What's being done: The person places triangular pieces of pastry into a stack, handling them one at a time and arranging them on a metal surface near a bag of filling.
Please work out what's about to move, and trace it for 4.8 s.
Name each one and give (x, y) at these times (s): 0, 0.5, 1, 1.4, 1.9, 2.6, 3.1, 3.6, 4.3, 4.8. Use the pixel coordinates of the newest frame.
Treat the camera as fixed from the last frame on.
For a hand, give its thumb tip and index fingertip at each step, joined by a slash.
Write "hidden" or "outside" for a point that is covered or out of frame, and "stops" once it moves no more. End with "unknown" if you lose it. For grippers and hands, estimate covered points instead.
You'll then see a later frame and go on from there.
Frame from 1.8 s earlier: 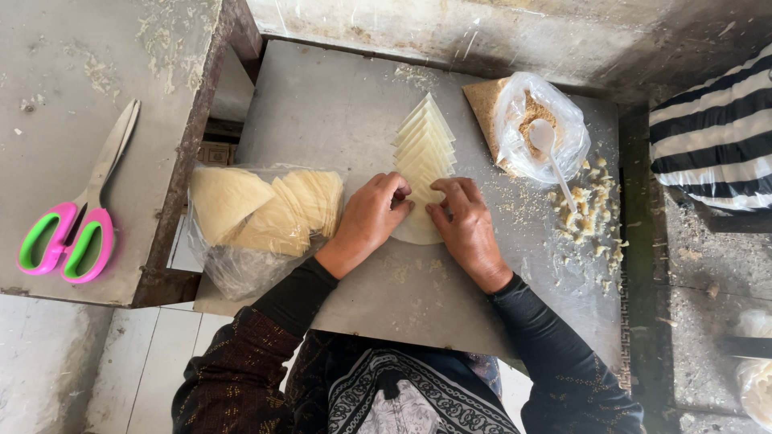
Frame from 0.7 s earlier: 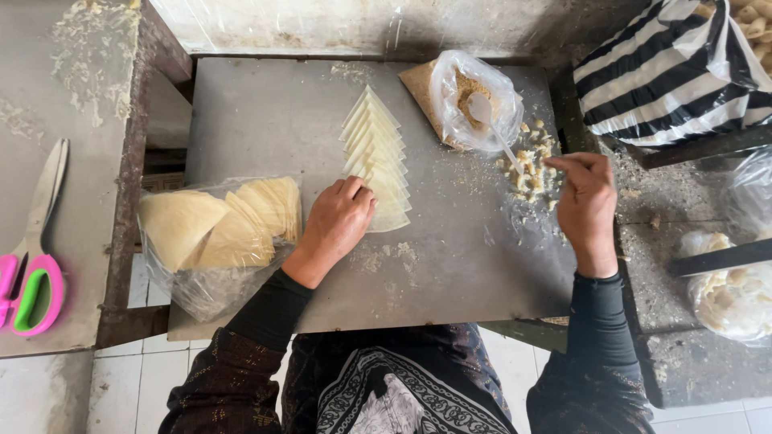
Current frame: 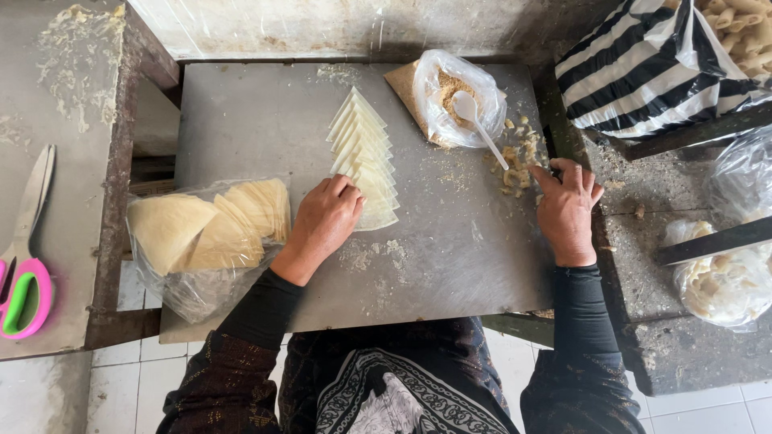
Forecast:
left hand: (362, 198)/(354, 200) (362, 198)/(354, 198) (358, 197)/(351, 197) (360, 198)/(353, 198) (361, 199)/(354, 199) (360, 198)/(353, 198) (359, 199)/(350, 200) (349, 191)/(343, 186) (350, 189)/(339, 160) (351, 190)/(342, 160)
right hand: (556, 193)/(534, 169) (737, 306)/(736, 291) (722, 300)/(719, 293) (710, 289)/(714, 286) (712, 291)/(717, 279) (716, 311)/(702, 287) (728, 314)/(718, 297) (762, 314)/(754, 295) (393, 202)/(368, 184) (402, 201)/(365, 178)

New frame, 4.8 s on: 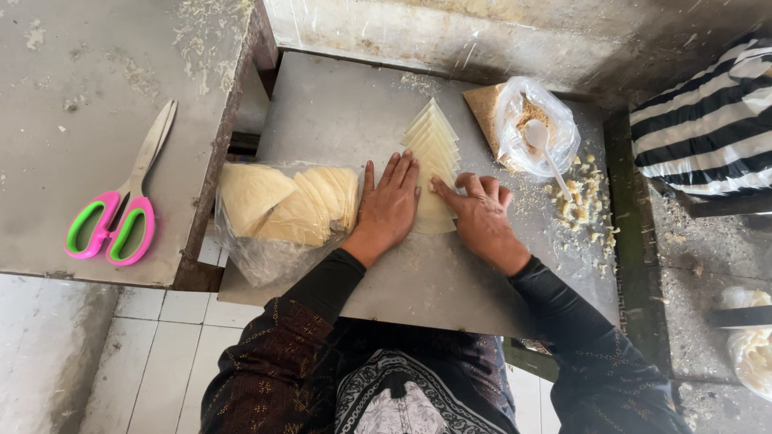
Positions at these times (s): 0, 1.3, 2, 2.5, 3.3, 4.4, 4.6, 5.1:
left hand: (416, 190)/(413, 161) (416, 192)/(414, 163) (411, 167)/(410, 154) (416, 162)/(417, 138) stops
right hand: (464, 211)/(434, 181) (463, 194)/(427, 175) (456, 178)/(428, 160) (461, 174)/(432, 155) (468, 153)/(438, 122) (461, 143)/(428, 126) (456, 130)/(429, 114) (452, 128)/(429, 113)

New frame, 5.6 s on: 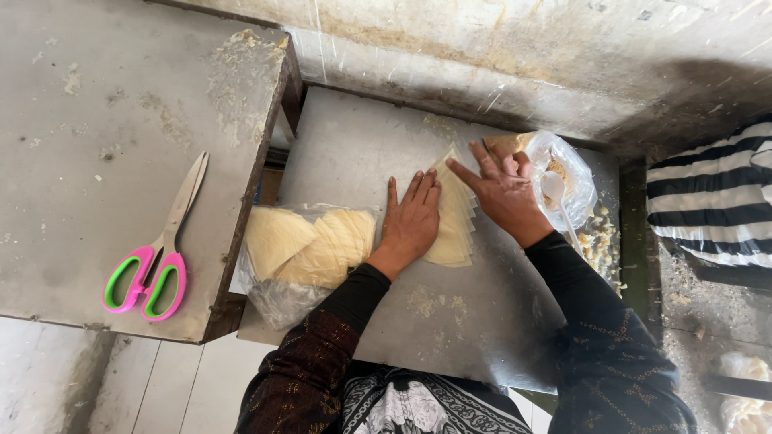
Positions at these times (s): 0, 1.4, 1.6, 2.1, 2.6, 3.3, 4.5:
triangular pastry sheet: (450, 246) (450, 246) (450, 246) (450, 246) (446, 258) (499, 252) (475, 296)
left hand: (432, 207)/(435, 183) (432, 207)/(435, 183) (434, 207)/(437, 185) (438, 209)/(440, 189) (434, 205)/(440, 188) (446, 233)/(448, 230) (454, 301)/(453, 282)
right hand: (485, 180)/(454, 162) (484, 168)/(468, 146) (490, 187)/(475, 165) (457, 273)/(446, 250) (469, 264)/(472, 242) (500, 281)/(502, 260) (578, 249)/(600, 229)

